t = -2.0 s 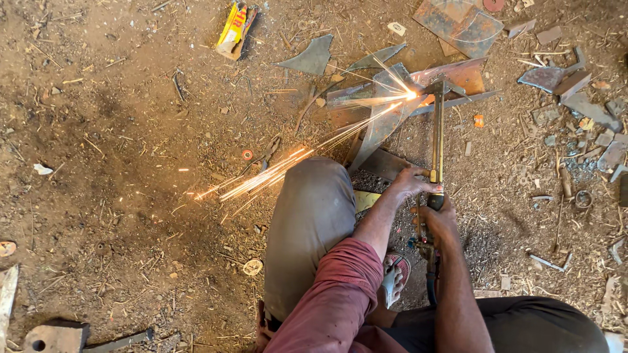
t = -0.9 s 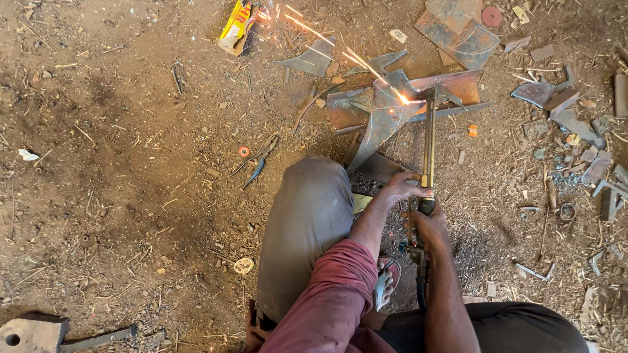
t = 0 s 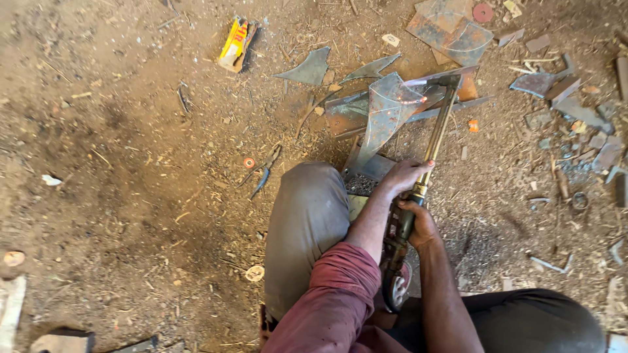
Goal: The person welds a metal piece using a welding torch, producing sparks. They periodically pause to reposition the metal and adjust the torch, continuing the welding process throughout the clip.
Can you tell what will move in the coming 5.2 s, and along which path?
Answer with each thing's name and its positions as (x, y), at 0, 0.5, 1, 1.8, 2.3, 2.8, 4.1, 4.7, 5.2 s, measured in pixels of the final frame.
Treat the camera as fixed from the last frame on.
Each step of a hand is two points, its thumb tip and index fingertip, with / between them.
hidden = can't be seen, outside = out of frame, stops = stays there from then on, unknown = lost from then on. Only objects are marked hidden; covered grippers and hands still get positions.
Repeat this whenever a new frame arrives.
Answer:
brass gas cutting torch: (421, 186) (408, 191) stops
left hand: (435, 163)/(429, 176) (415, 165)/(412, 173) (411, 165)/(408, 175) (411, 162)/(412, 180) (409, 163)/(410, 181) (414, 161)/(414, 176) stops
right hand: (404, 205)/(399, 202) (392, 210)/(393, 203) stops

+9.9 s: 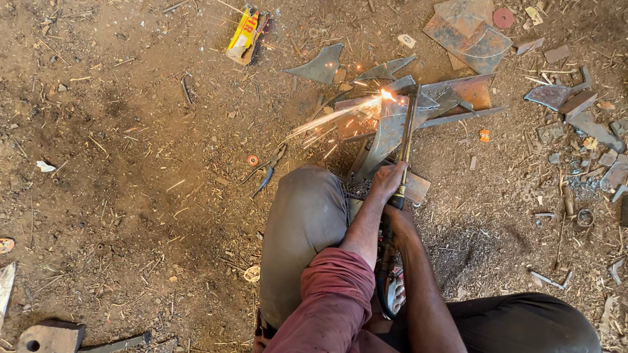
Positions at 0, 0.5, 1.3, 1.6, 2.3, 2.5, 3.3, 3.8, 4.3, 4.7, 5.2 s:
brass gas cutting torch: (399, 190) (398, 190) (396, 189) (396, 188) (409, 184) (424, 187) (431, 190) (443, 190) (461, 200) hidden hidden
large pointed steel plate: (391, 126) (391, 126) (391, 126) (391, 126) (391, 126) (391, 127) (393, 139) (398, 139) (392, 131) stops
blue-handled pliers: (267, 169) (267, 169) (267, 169) (267, 169) (267, 169) (267, 169) (267, 169) (267, 169) (254, 157) (258, 167) (261, 150)
left hand: (404, 163)/(405, 178) (402, 162)/(404, 177) (399, 161)/(401, 177) (400, 161)/(402, 176) (411, 155)/(412, 171) (374, 164)/(363, 159) (377, 184)/(376, 174) (398, 179)/(392, 170) (261, 156)/(252, 152) (254, 182)/(247, 163) (266, 167)/(266, 159)
right hand: (382, 207)/(382, 202) (380, 206)/(380, 204) (379, 206)/(377, 205) (380, 205)/(378, 203) (388, 202)/(391, 194) (399, 203)/(406, 195) (406, 203)/(412, 196) (417, 199)/(427, 190) (438, 204)/(440, 196) (447, 169)/(450, 161) unknown

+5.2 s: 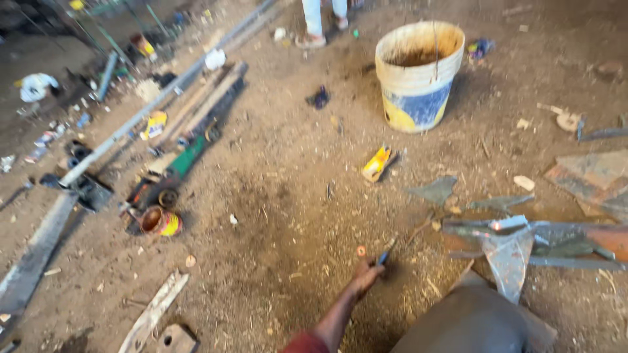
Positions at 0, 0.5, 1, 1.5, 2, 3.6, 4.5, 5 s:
blue-handled pliers: (384, 256) (409, 219) (468, 222) (485, 227) (434, 231) (342, 286) (352, 305) hidden
small steel offcut: (510, 223) (510, 223) (510, 223) (517, 231) (488, 225) hidden hidden hidden
left hand: (383, 269)/(385, 264) (411, 231)/(410, 216) (457, 231)/(461, 225) (471, 227)/(482, 216) (428, 240)/(424, 235) (349, 289)/(336, 287) (388, 301)/(402, 314) (390, 225)/(391, 228)

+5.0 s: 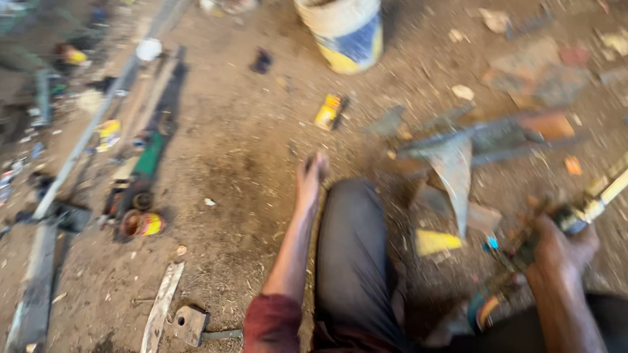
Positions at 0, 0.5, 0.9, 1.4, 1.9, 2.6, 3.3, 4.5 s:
brass gas cutting torch: (584, 212) (613, 207) (580, 198) (585, 198) (578, 196) (456, 211) (435, 208) (434, 213)
large pointed steel plate: (453, 172) (448, 165) (435, 170) (432, 160) (435, 152) (442, 143) stops
left hand: (321, 153)/(326, 156) (456, 237)/(447, 232) (446, 224)/(438, 220) (403, 203)/(401, 199) (393, 193)/(385, 192) (465, 189)/(461, 194) (431, 192)/(428, 190) (432, 199)/(428, 189)
right hand: (530, 213)/(551, 207) (554, 214)/(577, 206) (531, 209)/(551, 200) (533, 207)/(553, 196) (529, 213)/(549, 203) (446, 238)/(461, 221) (428, 235)/(445, 210) (428, 235)/(444, 214)

